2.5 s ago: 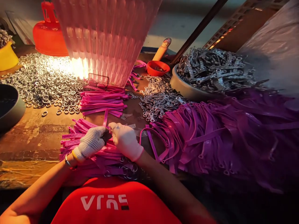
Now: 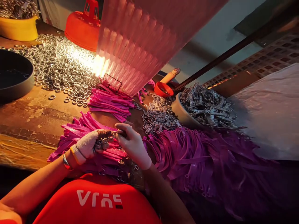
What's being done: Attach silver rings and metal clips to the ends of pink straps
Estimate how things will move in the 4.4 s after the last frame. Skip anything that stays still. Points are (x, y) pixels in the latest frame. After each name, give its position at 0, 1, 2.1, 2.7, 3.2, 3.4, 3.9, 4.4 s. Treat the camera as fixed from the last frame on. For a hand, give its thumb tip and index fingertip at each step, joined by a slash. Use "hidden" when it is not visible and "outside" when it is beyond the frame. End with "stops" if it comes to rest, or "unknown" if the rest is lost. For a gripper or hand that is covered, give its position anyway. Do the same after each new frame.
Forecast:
bunch of silver rings: (101, 144) (97, 143) (98, 127) (104, 132) (103, 130) (97, 120) (106, 129) (108, 138)
pink strap: hidden hidden hidden hidden (107, 104) (113, 116) (108, 132) (118, 135)
silver ring with metal clip: (115, 133) (104, 132) hidden hidden hidden hidden (116, 128) (123, 130)
left hand: (111, 133)/(110, 138) (103, 132)/(102, 137) (100, 118)/(105, 116) (109, 123)/(110, 121) (108, 121)/(110, 120) (107, 110)/(111, 110) (119, 124)/(118, 124) (123, 129)/(116, 133)
right hand: (117, 135)/(115, 127) (106, 132)/(101, 131) unknown

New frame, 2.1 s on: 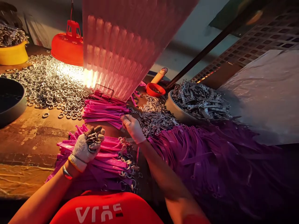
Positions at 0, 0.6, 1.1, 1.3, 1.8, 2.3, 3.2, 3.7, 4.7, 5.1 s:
bunch of silver rings: (94, 141) (101, 145) (99, 144) (91, 135) (102, 142) (105, 152) hidden hidden (103, 151) (102, 155)
pink strap: hidden hidden (102, 115) (108, 127) (104, 145) (115, 147) (113, 156) (108, 137) hidden hidden
silver ring with metal clip: hidden hidden hidden hidden (112, 140) (119, 140) (122, 145) (128, 140) hidden hidden
left hand: (95, 131)/(100, 129) (105, 134)/(106, 132) (103, 134)/(105, 132) (100, 124)/(104, 123) (114, 135)/(114, 135) (119, 140)/(112, 145) (119, 153)/(120, 156) unknown

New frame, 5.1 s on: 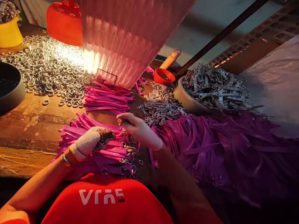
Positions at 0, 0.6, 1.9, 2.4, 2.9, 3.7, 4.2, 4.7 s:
bunch of silver rings: (102, 142) (102, 148) (109, 115) (101, 122) (92, 124) hidden hidden hidden
pink strap: hidden hidden (108, 96) (107, 101) (96, 138) (95, 158) (90, 163) (89, 164)
silver ring with metal clip: (120, 122) (114, 131) hidden (110, 109) (110, 116) (110, 128) (111, 130) (113, 139)
left hand: (114, 132)/(109, 141) (113, 132)/(110, 138) (112, 105)/(119, 105) (105, 115)/(107, 111) (100, 114)/(100, 115) (112, 132)/(106, 138) (112, 139)/(110, 141) (114, 141)/(112, 144)
right hand: (122, 123)/(118, 118) (117, 129)/(114, 122) (121, 98)/(120, 99) (114, 108)/(113, 114) (101, 165)/(103, 171) (114, 130)/(111, 128) (114, 132)/(111, 129) (113, 141)/(113, 139)

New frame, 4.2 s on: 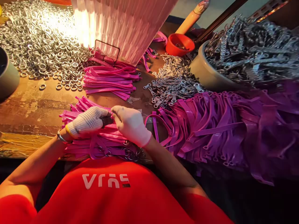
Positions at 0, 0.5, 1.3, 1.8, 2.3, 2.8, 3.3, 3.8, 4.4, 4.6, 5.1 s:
bunch of silver rings: hidden hidden hidden hidden hidden hidden (96, 153) (95, 134) hidden hidden hidden
pink strap: (92, 146) (91, 148) (110, 121) hidden hidden hidden hidden hidden hidden hidden hidden
pink strap: hidden hidden hidden hidden hidden hidden hidden hidden (102, 68) (93, 66) (106, 106)
silver ring with metal clip: (112, 113) (115, 123) (127, 113) hidden hidden hidden hidden hidden hidden hidden hidden
silver ring with metal clip: hidden hidden hidden hidden (145, 94) (106, 140) (106, 135) (107, 121) (115, 117) (118, 122) (119, 118)
left hand: (113, 123)/(111, 125) (115, 124)/(114, 128) (94, 118)/(94, 114) (91, 143)/(98, 139) unknown
right hand: (115, 115)/(112, 113) (115, 124)/(115, 122) (122, 127)/(128, 123) (141, 89)/(141, 88) (143, 88)/(141, 89) (109, 140)/(100, 135) (108, 133)/(109, 131) (106, 125)/(109, 124) (117, 120)/(112, 116) (121, 123)/(114, 115) (122, 122)/(117, 116)

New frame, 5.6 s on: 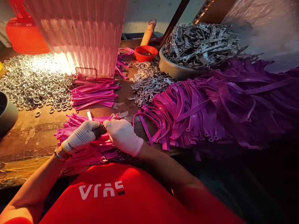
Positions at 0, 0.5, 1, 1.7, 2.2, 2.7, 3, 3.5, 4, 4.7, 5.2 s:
pink strap: hidden hidden hidden hidden hidden hidden hidden hidden hidden (95, 94) (92, 104)
silver ring with metal clip: (105, 126) (107, 127) (113, 118) hidden hidden hidden hidden hidden hidden hidden hidden
silver ring with metal clip: hidden hidden hidden hidden (94, 124) (100, 122) (102, 123) (103, 123) (104, 118) (115, 114) (104, 113)
left hand: (104, 132)/(101, 136) (107, 130)/(105, 135) (94, 132)/(99, 133) (93, 110)/(96, 109) (93, 108)/(94, 112) (98, 124)/(100, 118) (99, 123)/(100, 129) (103, 126)/(103, 128) (103, 116)/(99, 123) (112, 92)/(110, 93) (104, 110)/(99, 119)
right hand: (109, 128)/(107, 127) (109, 130)/(111, 127) (110, 130)/(114, 126) (129, 99)/(129, 99) (99, 128)/(93, 126) (100, 121)/(100, 116) (102, 124)/(99, 118) (105, 123)/(103, 122) (104, 121)/(108, 124) (118, 114)/(114, 112) (108, 116)/(106, 115)

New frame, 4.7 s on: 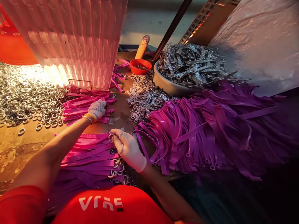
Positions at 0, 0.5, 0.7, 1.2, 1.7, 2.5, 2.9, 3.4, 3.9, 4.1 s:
bunch of silver rings: hidden hidden hidden hidden hidden (87, 164) (82, 167) (88, 169) (87, 170) (87, 175)
pink strap: (89, 109) (84, 126) (86, 128) (85, 131) (76, 140) hidden hidden hidden hidden hidden
silver ring with metal clip: (111, 137) (99, 136) (97, 141) (98, 147) (110, 137) hidden hidden hidden hidden hidden
metal clip: hidden hidden hidden hidden hidden hidden (130, 122) (122, 127) (114, 134) (98, 158)
strip of metal clips: hidden hidden hidden hidden hidden hidden hidden (173, 122) (157, 129) (141, 136)
left hand: (107, 108)/(106, 107) (99, 135)/(92, 145) (98, 147)/(97, 151) (97, 153)/(98, 155) (73, 151)/(75, 148) (95, 148)/(96, 154) (86, 147)/(93, 154) (95, 153)/(98, 157) (94, 154)/(98, 157) (95, 158)/(93, 169)
right hand: (114, 137)/(110, 133) (103, 139)/(101, 137) (103, 143)/(101, 141) (100, 152)/(102, 147) (103, 155)/(109, 151) (120, 109)/(119, 112) (133, 121)/(131, 119) (141, 112)/(141, 111) (117, 131)/(115, 128) (102, 157)/(93, 153)

